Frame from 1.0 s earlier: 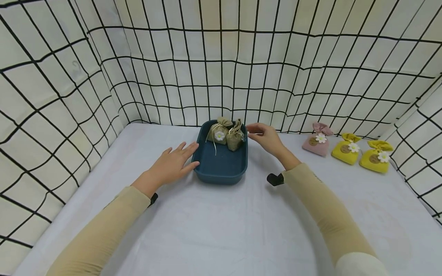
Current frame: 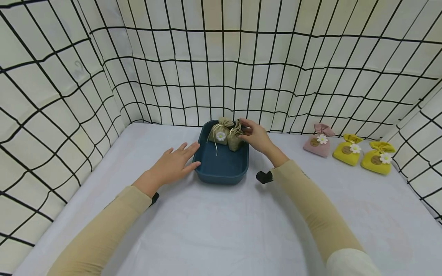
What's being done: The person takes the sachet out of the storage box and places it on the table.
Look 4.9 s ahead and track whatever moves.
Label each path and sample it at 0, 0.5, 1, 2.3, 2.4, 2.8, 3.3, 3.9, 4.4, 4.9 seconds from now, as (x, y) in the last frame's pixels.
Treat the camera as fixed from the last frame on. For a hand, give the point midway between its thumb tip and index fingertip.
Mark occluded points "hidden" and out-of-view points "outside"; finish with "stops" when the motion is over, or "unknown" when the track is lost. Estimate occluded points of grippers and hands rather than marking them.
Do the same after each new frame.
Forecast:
beige burlap sachet with flower: (235, 138) (234, 139) (233, 141) (231, 143) (231, 144) (228, 147) (227, 148) (229, 149) (228, 148) (225, 143)
right hand: (231, 127) (228, 130) (229, 129) (224, 133) (224, 133) (222, 136) (221, 144) (222, 142) (219, 139) (218, 133)

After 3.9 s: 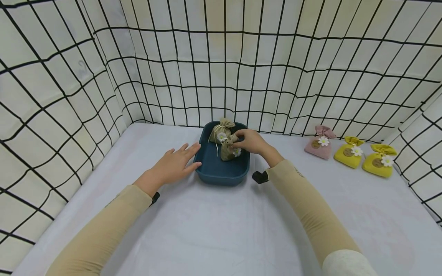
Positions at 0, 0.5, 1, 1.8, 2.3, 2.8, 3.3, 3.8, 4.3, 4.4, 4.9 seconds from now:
beige burlap sachet with flower: (230, 150) (229, 149) (227, 144) (229, 144) (229, 145) (229, 149) (232, 152) (241, 160) (255, 164) (259, 164) (277, 165)
right hand: (223, 142) (220, 140) (219, 134) (224, 132) (225, 133) (226, 137) (230, 140) (238, 147) (253, 152) (257, 152) (276, 154)

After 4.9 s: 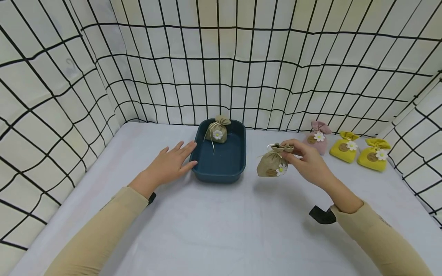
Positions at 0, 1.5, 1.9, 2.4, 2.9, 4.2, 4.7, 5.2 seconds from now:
beige burlap sachet with flower: (273, 163) (318, 164) (323, 166) (323, 168) (323, 167) (320, 164) stops
right hand: (272, 151) (316, 151) (320, 156) (320, 158) (320, 156) (317, 153) (317, 154) (319, 157)

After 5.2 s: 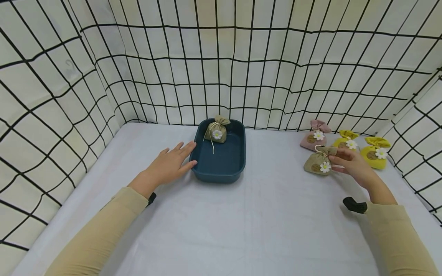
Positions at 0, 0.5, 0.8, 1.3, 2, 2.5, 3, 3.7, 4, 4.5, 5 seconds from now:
right hand: (318, 155) (330, 151) (334, 147) (340, 137) (324, 131) (296, 128) (259, 122) (241, 113) (234, 111) (223, 114) (220, 112)

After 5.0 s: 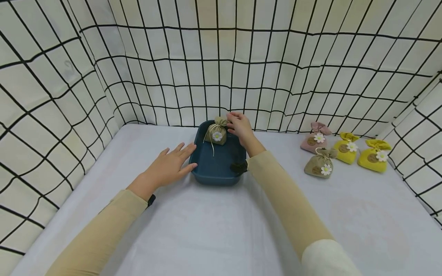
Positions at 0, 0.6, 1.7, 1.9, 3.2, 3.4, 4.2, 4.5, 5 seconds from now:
beige burlap sachet with flower and long ribbon: (217, 133) (217, 133) (215, 135) (215, 135) (213, 130) (215, 127) (222, 122) (222, 122) (227, 124)
right hand: (220, 113) (216, 122) (211, 136) (210, 136) (210, 129) (213, 125) (219, 120) (220, 120) (227, 122)

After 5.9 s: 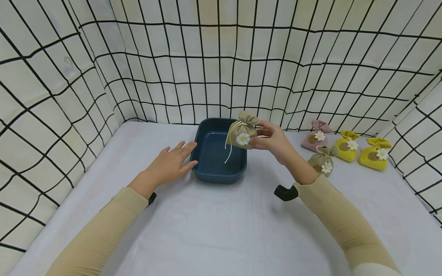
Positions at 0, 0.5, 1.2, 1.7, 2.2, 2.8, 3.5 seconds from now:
beige burlap sachet with flower and long ribbon: (242, 133) (253, 140) (271, 148) (285, 146) (304, 141) (323, 138) (333, 144)
right hand: (243, 131) (254, 139) (273, 145) (287, 145) (306, 142) (326, 139) (336, 144)

